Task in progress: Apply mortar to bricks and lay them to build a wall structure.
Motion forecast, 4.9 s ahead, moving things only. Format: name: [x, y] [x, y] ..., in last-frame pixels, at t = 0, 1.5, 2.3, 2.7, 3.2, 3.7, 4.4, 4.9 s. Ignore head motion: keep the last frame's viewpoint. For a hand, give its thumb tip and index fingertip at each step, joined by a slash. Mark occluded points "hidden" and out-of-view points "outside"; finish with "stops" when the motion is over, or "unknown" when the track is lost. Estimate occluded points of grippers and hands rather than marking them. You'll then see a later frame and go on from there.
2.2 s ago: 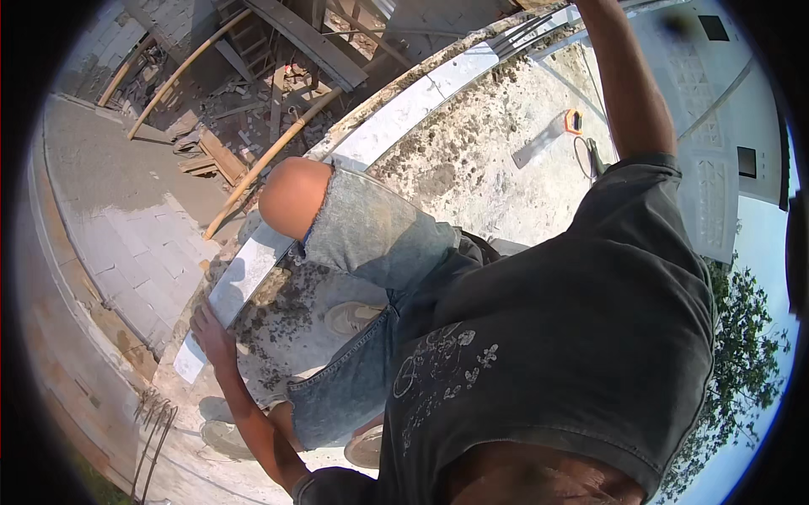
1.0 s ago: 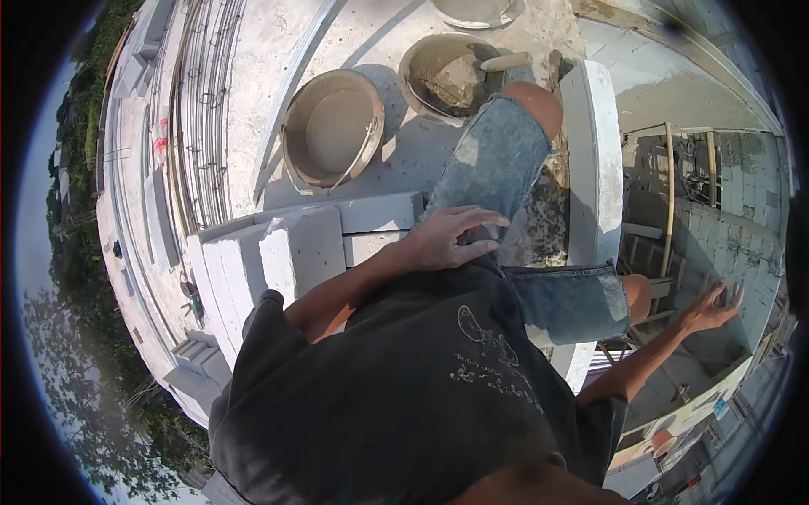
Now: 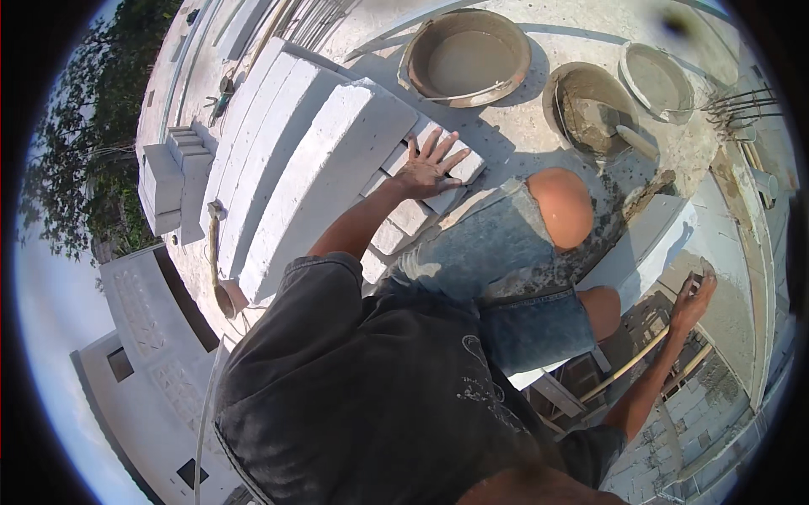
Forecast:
claw hammer with wooden handle: [215, 242] [752, 340] [665, 376] [591, 317] [590, 311] [764, 232] [729, 225] [704, 221]
left hand: [459, 185]/[466, 151] [749, 105]/[748, 105] [644, 271]/[660, 261] [644, 270]/[660, 260] [645, 271]/[661, 258] [642, 276]/[657, 260] stops
right hand: [693, 276]/[705, 262] [646, 325]/[708, 289] [640, 369]/[639, 365] [576, 320]/[561, 324] [574, 316]/[558, 320] [763, 255]/[769, 250] [727, 214]/[731, 206] [714, 228]/[719, 222]

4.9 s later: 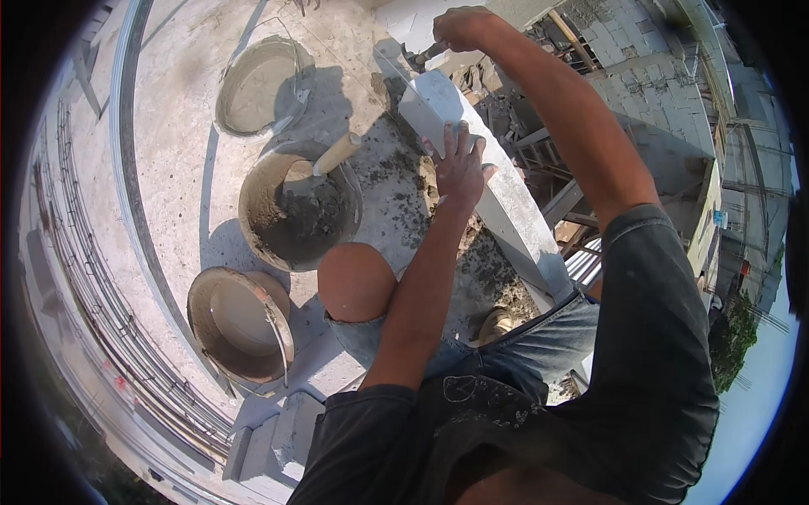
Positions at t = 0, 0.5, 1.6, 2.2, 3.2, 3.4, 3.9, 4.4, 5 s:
claw hammer with wooden handle: [436, 49] [524, 145] hidden [625, 249] [534, 254] [579, 219] [526, 222] [522, 220] [462, 18]
left hand: [494, 168]/[479, 141] [494, 168]/[478, 140] [477, 164]/[473, 128] [471, 163]/[469, 130] [472, 154]/[461, 123] [470, 152]/[457, 123] [470, 153]/[456, 125] [469, 154]/[453, 126] [477, 159]/[448, 127]
right hand: [449, 44]/[441, 31] [532, 144]/[529, 136] [650, 208]/[653, 188] [611, 252]/[626, 239] [525, 290]/[526, 289] [557, 274]/[548, 270] [528, 255]/[524, 266] [520, 247]/[519, 263] [490, 7]/[490, 3]

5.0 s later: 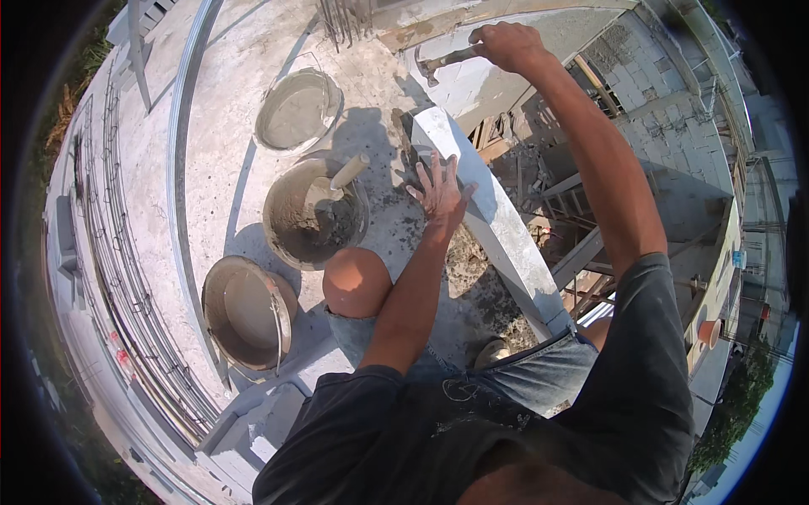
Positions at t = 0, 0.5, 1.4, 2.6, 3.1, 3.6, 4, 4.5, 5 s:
claw hammer with wooden handle: [455, 57] [432, 68] [420, 88] [589, 202] [537, 261] [522, 266] [439, 290] hidden hidden
mortar trowel with wooden handle: [332, 187] [332, 187] [332, 187] [332, 187] [332, 187] [332, 187] [332, 187] [332, 187] [339, 203]
left hand: [476, 186]/[452, 157] [481, 188]/[457, 161] [481, 186]/[458, 156] [436, 141]/[426, 120] [468, 190]/[474, 170] [465, 188]/[472, 169] [422, 87]/[394, 57] [294, 88]/[255, 80] [276, 92]/[238, 91]
right hand: [476, 46]/[479, 43] [434, 52]/[438, 47] [427, 64]/[424, 54] [572, 249]/[580, 232] [521, 293]/[526, 286] [518, 296]/[515, 304] [455, 319]/[464, 313] [399, 241]/[395, 217] [354, 211]/[359, 207]

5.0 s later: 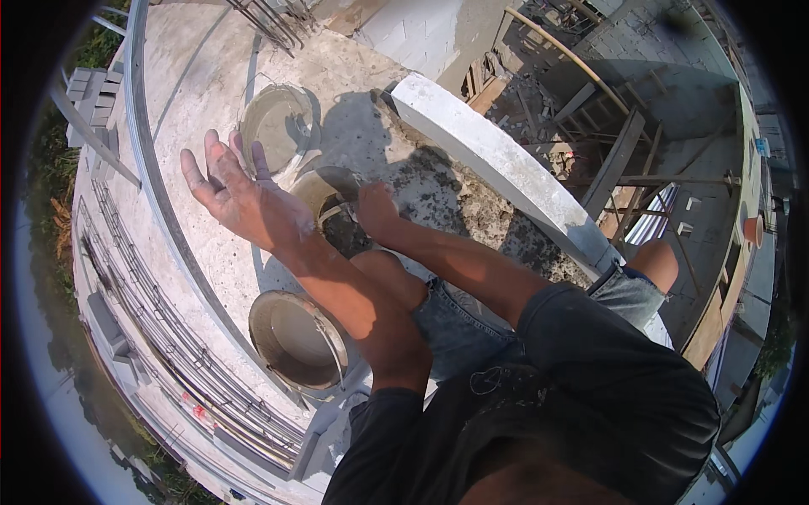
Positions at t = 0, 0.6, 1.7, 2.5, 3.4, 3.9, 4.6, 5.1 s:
claw hammer with wooden handle: hidden [432, 244] [432, 244] [432, 244] [432, 244] [432, 244] [425, 218] [441, 223]
mortar trowel with wooden handle: [348, 206] [431, 157] [456, 185] [482, 207] [512, 222] [468, 145] [509, 201] [514, 238]
left hand: [217, 150]/[188, 159] [218, 150]/[195, 153] [247, 126]/[220, 119] [273, 102]/[237, 100] [304, 89]/[258, 89] [255, 115]/[216, 114] [429, 209]/[414, 214] [463, 224]/[458, 230]
right hand: [365, 209]/[369, 203] [446, 187]/[449, 170] [468, 218]/[472, 192] [484, 238]/[492, 215] [510, 268]/[520, 245] [473, 220]/[483, 184] [515, 251]/[524, 230] [513, 274]/[523, 251]

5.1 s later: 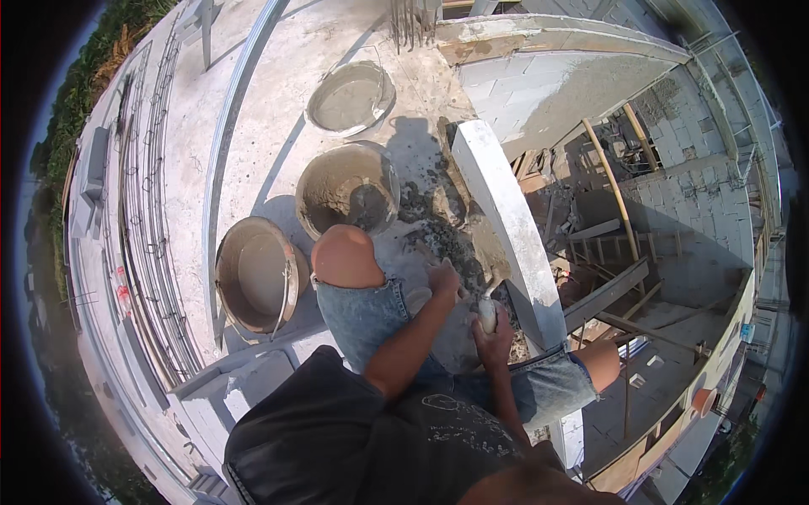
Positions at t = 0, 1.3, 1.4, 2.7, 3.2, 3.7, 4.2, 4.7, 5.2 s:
claw hammer with wooden handle: [430, 259] [210, 162] stops
mortar trowel with wooden handle: [490, 288] [421, 242] [417, 235] [615, 235] [623, 277] [608, 246] [595, 194] [729, 288] [521, 167]
bucket of dark mortar: [346, 193] [346, 193] [346, 193] [352, 183] [361, 183] [335, 179] [332, 191] [366, 186] [378, 183]
left hand: [451, 263]/[443, 267] [140, 162]/[128, 160] [151, 165]/[137, 162] [321, 150]/[315, 151] [338, 152]/[337, 139] [307, 153]/[301, 156] [296, 184]/[294, 183] [327, 164]/[322, 156] [355, 148]/[349, 139]
right hand: [475, 318]/[492, 303] [415, 262]/[429, 256] [412, 249]/[425, 245] [615, 260]/[606, 265] [621, 305]/[610, 305] [589, 260]/[585, 256] [587, 229]/[575, 225] [741, 269]/[741, 273] [532, 215]/[540, 192]

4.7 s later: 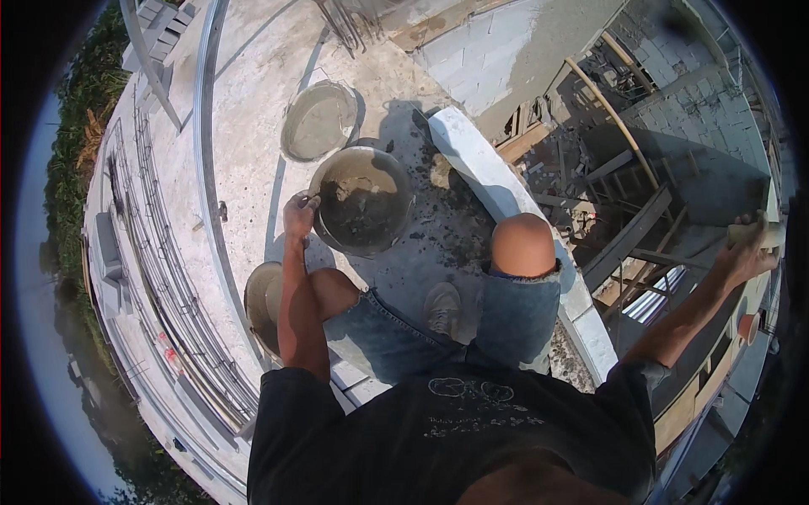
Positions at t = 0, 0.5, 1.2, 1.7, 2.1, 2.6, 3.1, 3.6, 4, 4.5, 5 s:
mortar trowel with wooden handle: [748, 232] [495, 154] [392, 217] [405, 221] [371, 238] [404, 193] [380, 177] [384, 176] [403, 174] [391, 233] [403, 210]
bucket of dark mortar: [360, 201] [372, 195] [384, 207] [382, 214] [381, 212] [381, 206] [381, 206] [381, 202] [389, 206] stops
left hand: [315, 195]/[309, 188] [335, 174]/[328, 165] [358, 189]/[350, 165] [358, 197]/[357, 180] [358, 191]/[359, 171] [357, 187]/[353, 167] [356, 186]/[354, 168] [357, 183]/[354, 165] [363, 188]/[361, 168] stops
right hand: [758, 211]/[759, 212] [519, 202]/[523, 175] [416, 233]/[413, 226] [411, 229]/[417, 227] [381, 249]/[382, 250] [419, 237]/[416, 215] [400, 216]/[398, 206] [406, 216]/[401, 200] [412, 205]/[413, 197] [408, 235]/[410, 246] [423, 247]/[419, 225]

